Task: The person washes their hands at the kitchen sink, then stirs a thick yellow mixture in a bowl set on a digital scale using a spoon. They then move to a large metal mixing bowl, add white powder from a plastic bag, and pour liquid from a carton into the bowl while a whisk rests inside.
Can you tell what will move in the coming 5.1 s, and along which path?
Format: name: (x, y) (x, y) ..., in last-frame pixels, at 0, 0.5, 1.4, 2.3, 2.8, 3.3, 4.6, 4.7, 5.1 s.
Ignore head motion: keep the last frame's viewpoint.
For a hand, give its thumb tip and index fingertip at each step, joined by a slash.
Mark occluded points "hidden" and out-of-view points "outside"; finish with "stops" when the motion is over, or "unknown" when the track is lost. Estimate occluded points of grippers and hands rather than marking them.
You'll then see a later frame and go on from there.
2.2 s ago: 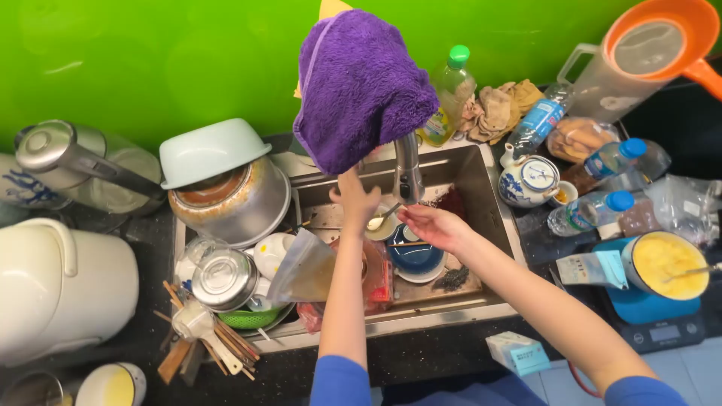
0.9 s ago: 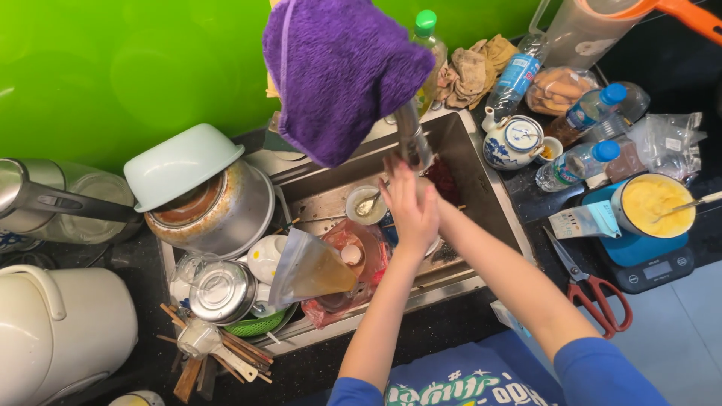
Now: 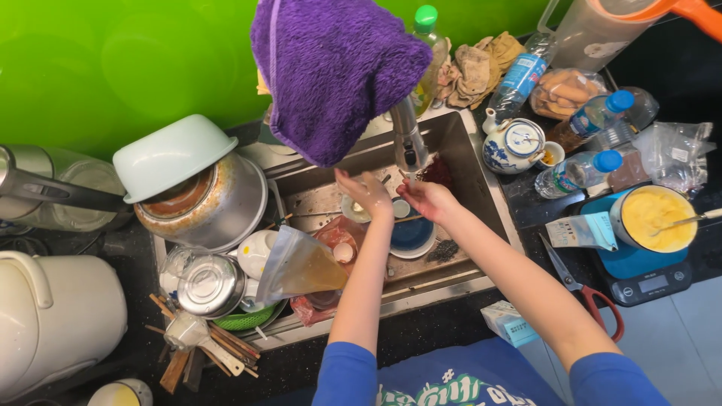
purple towel: (329, 73) (329, 73) (329, 73) (312, 22) (318, 59) (318, 59) hidden hidden hidden
small bowl of yellow mixture: (655, 219) (655, 219) (655, 219) (655, 219) (655, 219) (655, 219) (646, 162) stops
metal spoon with white handle: (695, 219) (695, 219) (695, 219) (695, 219) (695, 219) (695, 219) (672, 172) (662, 167) (634, 152)
left hand: (363, 173)/(336, 168) (359, 162)/(353, 159) (392, 245)/(380, 197) (300, 22)/(304, 19) (338, 185)/(316, 161) (467, 274)/(461, 256) (608, 222)/(538, 199) stops
right hand: (411, 183)/(405, 181) (408, 202)/(415, 196) (402, 243)/(394, 205) (318, 6)/outside (395, 223)/(393, 185) (527, 390)/(499, 362) (660, 203)/(681, 199) (680, 191)/(680, 185) (644, 166)/(622, 155)

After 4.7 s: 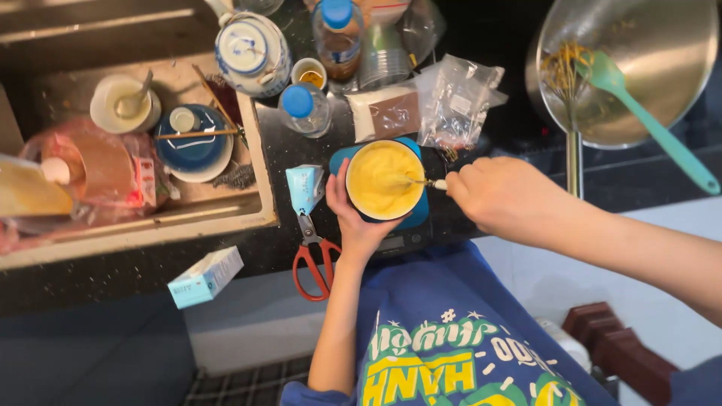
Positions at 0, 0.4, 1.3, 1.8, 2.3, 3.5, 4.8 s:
metal spoon with white handle: (429, 183) (409, 154) (419, 180) (411, 203) (420, 166) (412, 195) (423, 149)
right hand: (466, 200)/(469, 194) (442, 162)/(422, 143) (444, 175)/(459, 198) (428, 214)/(446, 215) (464, 174)/(436, 153) (431, 191)/(437, 213) (438, 154)/(455, 154)

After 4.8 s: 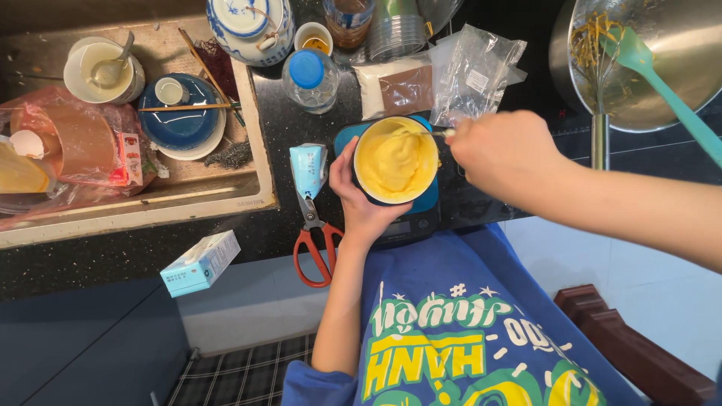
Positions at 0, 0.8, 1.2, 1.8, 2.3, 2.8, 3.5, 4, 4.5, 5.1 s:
small bowl of yellow mixture: (396, 160) (397, 161) (398, 162) (398, 162) (395, 167) (405, 144) (403, 171) (401, 178) stops
metal spoon with white handle: (438, 133) (432, 168) (457, 183) (450, 171) (379, 153) (427, 121) (408, 165) (407, 142) (451, 174) (421, 181)
left hand: (414, 198)/(345, 156) (415, 197)/(348, 157) (417, 200)/(350, 158) (418, 202)/(351, 156) (415, 200)/(349, 161) (415, 194)/(347, 161) (423, 208)/(355, 163) (420, 215)/(353, 170) (422, 215)/(358, 175) (419, 212)/(355, 175)
right hand: (455, 141)/(474, 141) (444, 171)/(473, 205) (476, 201)/(495, 215) (482, 190)/(487, 172) (410, 147)/(402, 139) (470, 137)/(454, 109) (451, 157)/(417, 142) (438, 141)/(417, 126) (497, 189)/(497, 180) (437, 187)/(446, 203)

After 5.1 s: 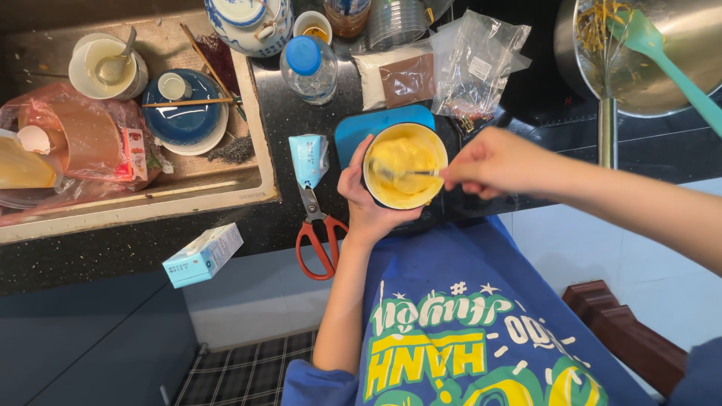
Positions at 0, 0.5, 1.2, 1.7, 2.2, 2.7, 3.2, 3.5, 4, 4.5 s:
metal spoon with white handle: (429, 173) (471, 174) (463, 190) (453, 151) (443, 203) (433, 141) (461, 147) (464, 158) (439, 195) (478, 172)
right hand: (445, 178)/(455, 195) (493, 189)/(502, 190) (493, 204)/(514, 196) (509, 169)/(519, 171) (490, 225)/(481, 210) (453, 142)/(461, 145) (478, 165)/(508, 163) (505, 174)/(511, 174) (457, 202)/(468, 209) (495, 184)/(507, 190)

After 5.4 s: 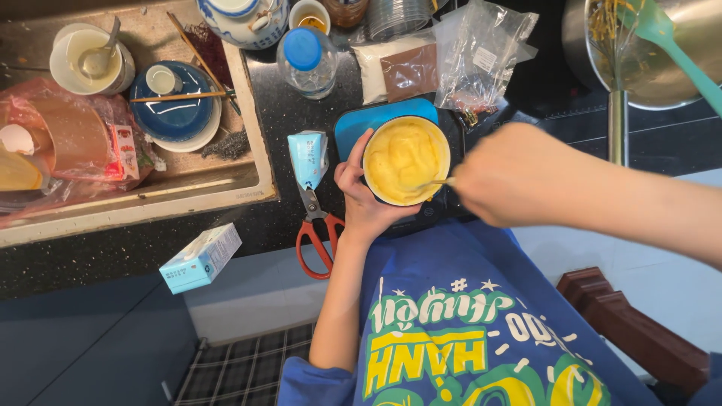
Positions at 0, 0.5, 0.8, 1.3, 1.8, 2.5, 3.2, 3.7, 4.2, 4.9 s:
metal spoon with white handle: (443, 182) (453, 130) (448, 143) (459, 171) (430, 159) (422, 166) (441, 189) (444, 182) (431, 187) (448, 174)
right hand: (475, 196)/(489, 190) (474, 129)/(495, 139) (467, 167)/(485, 146) (499, 199)/(495, 194) (450, 161)/(460, 185) (458, 169)/(450, 155) (460, 186)/(483, 201) (460, 190)/(473, 201) (445, 201)/(458, 191) (478, 174)/(483, 174)

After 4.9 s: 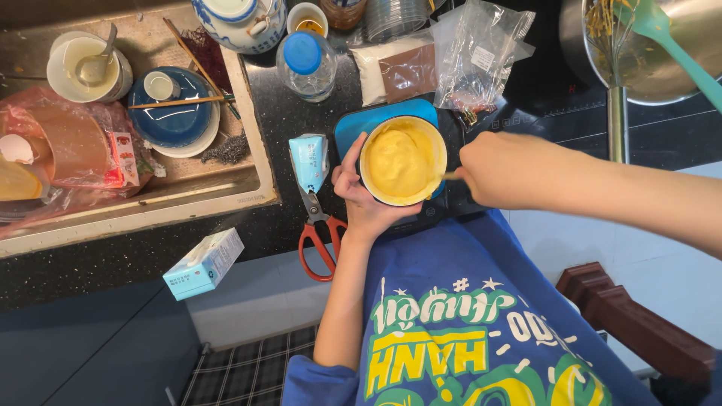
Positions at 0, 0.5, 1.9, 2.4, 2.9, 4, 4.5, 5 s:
metal spoon with white handle: (449, 176) (448, 187) (446, 169) (451, 172) (448, 170) (449, 153) (461, 162) (462, 171)
left hand: (424, 201)/(357, 165) (424, 199)/(358, 168) (422, 202)/(357, 167) (433, 195)/(357, 152) (372, 206)/(343, 148) (372, 190)/(352, 135) (374, 189)/(348, 136) (378, 187)/(356, 133)
right hand: (480, 176)/(484, 176) (472, 179)/(482, 210) (459, 190)/(471, 170) (471, 192)/(477, 177) (466, 189)/(477, 181) (459, 164)/(470, 162) (474, 175)/(479, 178) (477, 189)/(484, 181)

